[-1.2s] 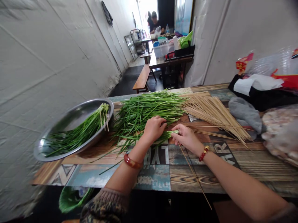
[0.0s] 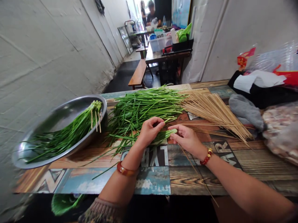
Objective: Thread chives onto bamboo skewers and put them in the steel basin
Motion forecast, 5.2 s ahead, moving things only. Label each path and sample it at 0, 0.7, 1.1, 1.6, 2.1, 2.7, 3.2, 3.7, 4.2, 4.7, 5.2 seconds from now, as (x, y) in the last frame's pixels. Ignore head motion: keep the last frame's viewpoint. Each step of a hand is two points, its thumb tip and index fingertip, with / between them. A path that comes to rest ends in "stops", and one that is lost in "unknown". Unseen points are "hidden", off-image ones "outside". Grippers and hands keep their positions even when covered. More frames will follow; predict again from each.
bamboo skewer: (196, 168) (197, 166) (198, 167) (198, 167) (199, 166) (199, 166) (200, 166) (195, 157) (194, 161) (192, 166) (184, 175)
single chive stalk: (148, 130) (152, 134) (152, 134) (152, 135) (153, 135) (153, 136) hidden hidden hidden hidden hidden
left hand: (165, 123)/(164, 125) (169, 127)/(171, 129) (169, 128)/(171, 131) (169, 128)/(172, 131) (168, 129)/(171, 131) (169, 129)/(169, 132) (170, 131)/(171, 134) (168, 128)/(167, 135) (171, 129)/(167, 139) (159, 123)/(162, 124) (161, 125)/(165, 125)
right hand: (170, 135)/(168, 130) (173, 132)/(171, 129) (172, 133)/(171, 130) (172, 133)/(171, 131) (172, 133)/(173, 125) (171, 132)/(173, 128) (172, 132)/(174, 126) (172, 133)/(173, 136) (173, 134)/(174, 140) (171, 137)/(174, 143) (170, 134)/(172, 132)

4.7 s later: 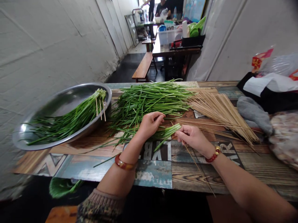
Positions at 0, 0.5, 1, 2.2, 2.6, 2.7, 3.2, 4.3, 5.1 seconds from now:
bamboo skewer: (196, 162) (187, 170) (190, 166) (195, 153) (197, 156) (198, 157) (198, 157) (197, 158) (197, 160)
single chive stalk: hidden (148, 123) (151, 118) (150, 125) (152, 126) (153, 127) (154, 127) (152, 128) (153, 130)
left hand: (164, 117)/(167, 118) (166, 120)/(170, 120) (171, 117)/(172, 115) (167, 120)/(168, 122) (168, 121)/(170, 121) (169, 122)/(172, 123) (171, 121)/(171, 124) (168, 122)/(169, 125) (171, 125)/(174, 129)
right hand: (175, 132)/(178, 139) (175, 129)/(176, 127) (177, 127)/(176, 126) (174, 121)/(172, 120) (173, 125)/(171, 123) (173, 124)/(171, 123) (174, 124)/(170, 124) (173, 125)/(171, 119) (174, 124)/(175, 124)

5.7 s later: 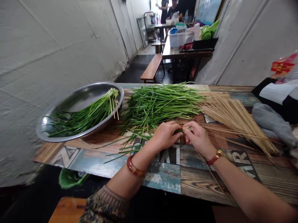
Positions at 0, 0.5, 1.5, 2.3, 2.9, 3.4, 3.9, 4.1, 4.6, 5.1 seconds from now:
small bunch of chives: (167, 136) (163, 137) (161, 139) (161, 140) (162, 139) (169, 135) (173, 136) stops
single chive stalk: hidden (145, 115) (128, 116) (127, 111) (141, 112) (158, 126) (162, 128) stops
left hand: (182, 132)/(184, 131) (146, 116)/(147, 117) (130, 113)/(130, 115) (129, 109)/(131, 109) (159, 110)/(162, 111) (181, 122)/(180, 124) (182, 124)/(182, 125) stops
right hand: (183, 127)/(183, 129) (182, 127)/(181, 129) (182, 129)/(181, 130) (181, 130)/(181, 130) (182, 129)/(180, 129) (184, 127)/(182, 127) (185, 127)/(182, 125) (185, 128)/(182, 125) (185, 128)/(182, 126) (185, 128)/(184, 119)

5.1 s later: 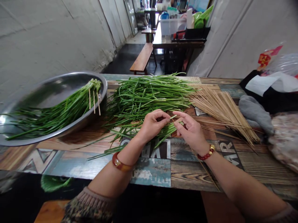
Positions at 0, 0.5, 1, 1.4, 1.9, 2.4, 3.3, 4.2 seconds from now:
bamboo skewer: (198, 157) (197, 158) (196, 158) (196, 159) (196, 160) (195, 163) (195, 159) (196, 158)
small bunch of chives: (163, 133) (162, 134) (160, 134) (160, 134) (159, 134) (158, 136) (160, 134) (160, 134)
single chive stalk: hidden hidden hidden hidden hidden (144, 120) (149, 124) (150, 126)
left hand: (170, 119)/(171, 121) (172, 122)/(171, 125) (172, 122)/(173, 125) (172, 122)/(174, 126) (172, 128)/(174, 128) (158, 114)/(161, 114) (168, 118)/(170, 120) (169, 119)/(171, 121)
right hand: (174, 123)/(173, 113) (174, 123)/(175, 120) (174, 123)/(174, 118) (175, 122)/(175, 123) (174, 121)/(175, 122) (170, 128)/(170, 128) (174, 122)/(172, 121) (174, 123)/(171, 121)

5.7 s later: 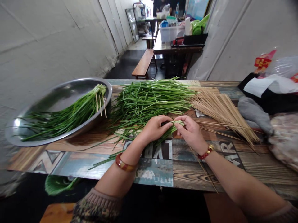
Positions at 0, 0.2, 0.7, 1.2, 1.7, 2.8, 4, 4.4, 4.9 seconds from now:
single chive stalk: hidden hidden hidden (150, 116) (152, 126) (153, 127) (154, 129) hidden hidden
left hand: (172, 124)/(175, 124) (172, 125)/(173, 128) (157, 112)/(161, 109) (164, 116)/(169, 113) (170, 120)/(171, 120) (170, 121)/(171, 123) stops

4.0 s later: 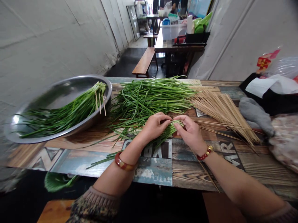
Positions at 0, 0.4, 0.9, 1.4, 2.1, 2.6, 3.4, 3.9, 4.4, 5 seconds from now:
bamboo skewer: (197, 157) (197, 158) (198, 157) (198, 157) (198, 157) (196, 158) (195, 146) (194, 147) (194, 150) (193, 150)
small bunch of chives: (162, 134) (162, 134) (163, 134) (162, 134) (162, 133) (162, 133) (156, 128) (157, 129) stops
left hand: (169, 121)/(173, 123) (170, 120)/(171, 124) (171, 120)/(172, 124) (170, 120)/(172, 123) (171, 120)/(170, 124) (173, 122)/(170, 126) (168, 117)/(167, 120) (172, 116)/(169, 125) (175, 120)/(169, 129) (173, 119)/(168, 128)
right hand: (175, 123)/(174, 120) (174, 123)/(175, 118) (174, 123)/(173, 124) (174, 124)/(172, 123) (174, 124)/(173, 118) (174, 124)/(175, 121) (176, 126)/(172, 127) (175, 126)/(175, 131) (175, 126)/(176, 133) (174, 127)/(177, 135)

